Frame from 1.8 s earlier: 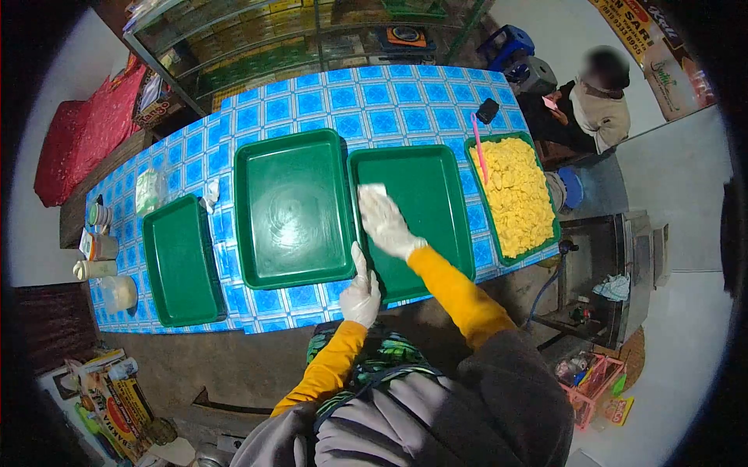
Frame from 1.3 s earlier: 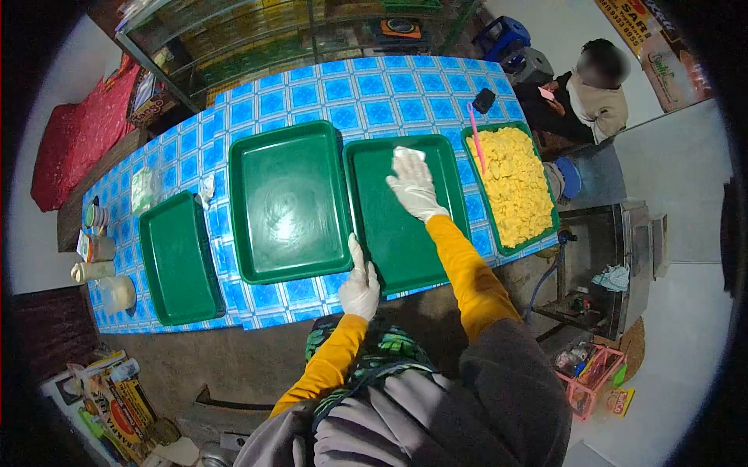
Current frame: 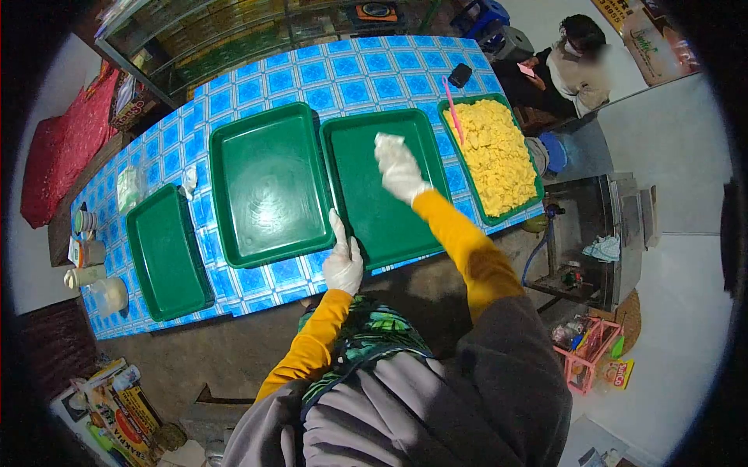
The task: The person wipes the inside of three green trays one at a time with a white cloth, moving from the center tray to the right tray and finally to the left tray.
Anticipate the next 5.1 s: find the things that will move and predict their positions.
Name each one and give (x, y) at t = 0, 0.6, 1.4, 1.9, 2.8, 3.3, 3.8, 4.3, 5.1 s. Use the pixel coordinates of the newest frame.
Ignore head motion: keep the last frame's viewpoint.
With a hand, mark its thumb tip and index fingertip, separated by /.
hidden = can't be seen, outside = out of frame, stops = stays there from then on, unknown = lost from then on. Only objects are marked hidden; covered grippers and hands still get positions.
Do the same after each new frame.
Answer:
white wiping cloth: (388, 144) (438, 233) (414, 193) (416, 198) (423, 133) (370, 238) (407, 206) (401, 201) (395, 244)
left hand: (354, 240)/(330, 211) (356, 237)/(335, 209) (352, 232)/(340, 216) (352, 229)/(344, 222) stops
right hand: (388, 162)/(381, 139) (417, 245)/(431, 230) (411, 190)/(408, 195) (408, 204)/(406, 205) (422, 151)/(421, 137) (370, 247)/(367, 245) (416, 201)/(411, 191) (401, 190)/(405, 195) (394, 239)/(393, 238)

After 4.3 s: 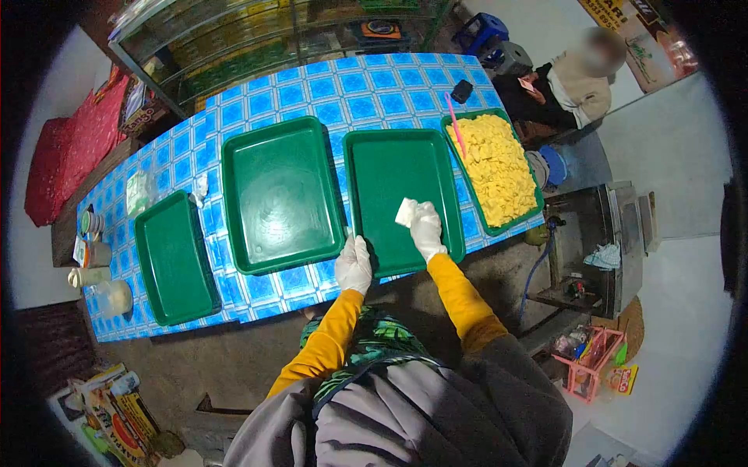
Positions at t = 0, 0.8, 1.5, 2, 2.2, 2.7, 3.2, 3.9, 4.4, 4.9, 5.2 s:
white wiping cloth: (407, 212) (400, 254) (400, 253) (400, 252) (400, 253) (398, 251) (393, 248) (393, 250) (393, 249) (384, 253) (372, 241)
right hand: (407, 202)/(410, 206) (400, 249)/(399, 248) (396, 249)/(396, 247) (396, 249)/(398, 246) (395, 249)/(399, 247) (395, 246)/(396, 245) (391, 240)/(392, 239) (396, 242)/(393, 240) (398, 243)/(392, 239) (381, 247)/(384, 243) (367, 247)/(370, 244)

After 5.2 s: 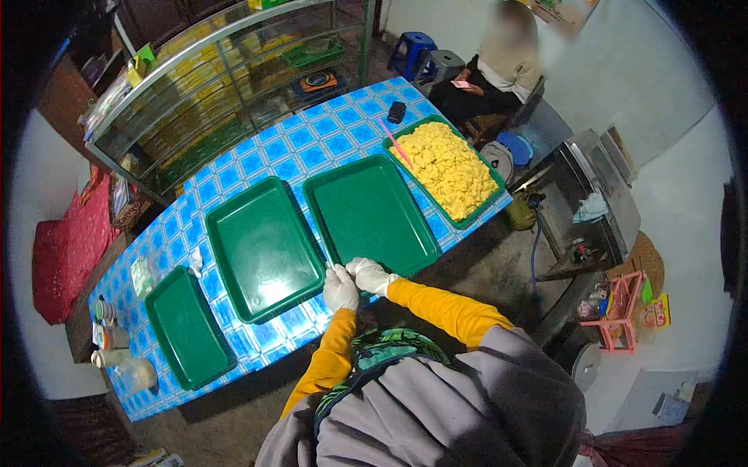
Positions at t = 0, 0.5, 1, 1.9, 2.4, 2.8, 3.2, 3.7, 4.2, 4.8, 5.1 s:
white wiping cloth: (352, 267) (348, 270) (337, 242) (337, 241) (340, 252) (360, 281) (331, 220) (318, 191) (367, 199) (334, 239) (343, 181)
left hand: (338, 262)/(339, 270) (337, 262)/(338, 269) (337, 261)/(339, 269) (340, 261)/(337, 272) (334, 261)/(337, 267) (335, 258)/(323, 251) stops
right hand: (349, 274)/(351, 271) (344, 275)/(344, 273) (338, 254)/(338, 247) (336, 250)/(337, 247) (338, 258)/(340, 255) (357, 278)/(355, 274) (327, 215)/(329, 215) (324, 208)/(312, 190) (366, 210)/(364, 194) (337, 240)/(332, 238) (348, 189)/(340, 181)

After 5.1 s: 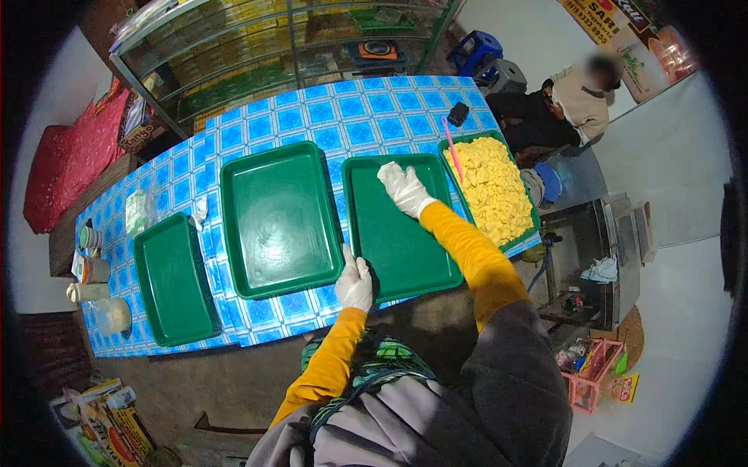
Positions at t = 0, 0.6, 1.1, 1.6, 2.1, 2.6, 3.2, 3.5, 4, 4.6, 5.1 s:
white wiping cloth: (388, 173) (441, 248) (382, 284) (372, 262) (376, 267) (381, 217) (417, 275) (405, 279) (326, 228) (246, 219) (254, 233)
left hand: (362, 256)/(344, 242) (360, 258)/(346, 246) (360, 255)/(347, 243) (359, 254)/(346, 242) (357, 254)/(347, 242) (358, 255)/(346, 243) (358, 254)/(347, 242) (360, 255)/(349, 246) (344, 281)/(340, 273) (233, 264)/(219, 251) (229, 259)/(226, 249)
right hand: (392, 183)/(385, 172) (436, 263)/(437, 254) (385, 278)/(386, 278) (375, 259)/(374, 261) (382, 262)/(383, 264) (376, 221)/(379, 225) (417, 277)/(419, 277) (406, 279)/(405, 276) (328, 224)/(321, 225) (251, 219)/(246, 221) (260, 226)/(253, 227)

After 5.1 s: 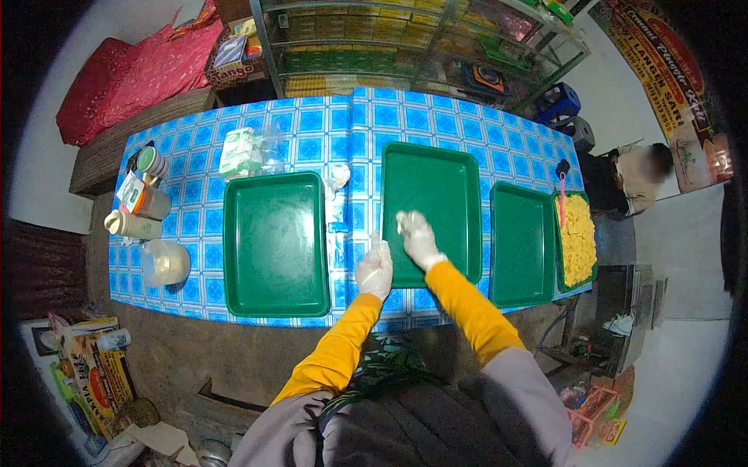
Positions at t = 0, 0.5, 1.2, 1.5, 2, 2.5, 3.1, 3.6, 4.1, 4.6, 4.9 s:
white wiping cloth: (403, 222) (391, 168) (390, 243) (437, 170) (429, 261) (431, 215) (422, 165) (395, 242) (395, 275) (449, 205) (427, 264)
left hand: (386, 242)/(375, 230) (387, 244)/(375, 229) (385, 229)/(378, 221) (389, 227)/(382, 218) (385, 228)/(380, 219) (378, 242)/(373, 235) stops
right hand: (412, 217)/(405, 215) (392, 173)/(389, 169) (390, 253)/(387, 248) (439, 179)/(438, 177) (429, 269)/(428, 266) (417, 223)/(416, 222) (417, 167)/(416, 167) (401, 239)/(398, 241) (400, 280)/(398, 279) (450, 209)/(450, 207) (426, 269)/(426, 268)

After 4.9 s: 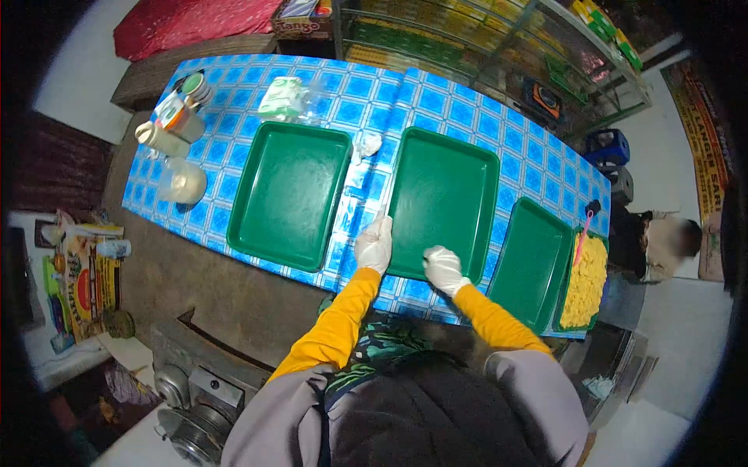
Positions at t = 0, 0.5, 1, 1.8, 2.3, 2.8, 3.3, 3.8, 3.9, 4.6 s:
white wiping cloth: (430, 255) (375, 142) (325, 149) (270, 136) (307, 142) (320, 187) (296, 243) (333, 145) (329, 139) (253, 233)
left hand: (387, 217)/(382, 208) (287, 222)/(286, 215) (235, 208)/(224, 196) (239, 203)/(235, 184) (239, 202)/(237, 184) (241, 203)/(238, 187) (241, 203)/(239, 189) (239, 201)/(237, 185) (239, 202)/(237, 185) (243, 201)/(243, 185)
right hand: (428, 259)/(428, 258) (367, 145)/(368, 142) (327, 142)/(326, 144) (265, 142)/(266, 133) (308, 159)/(305, 139) (315, 198)/(317, 186) (302, 240)/(305, 240) (323, 150)/(331, 151) (318, 138)/(324, 137) (250, 233)/(251, 231)

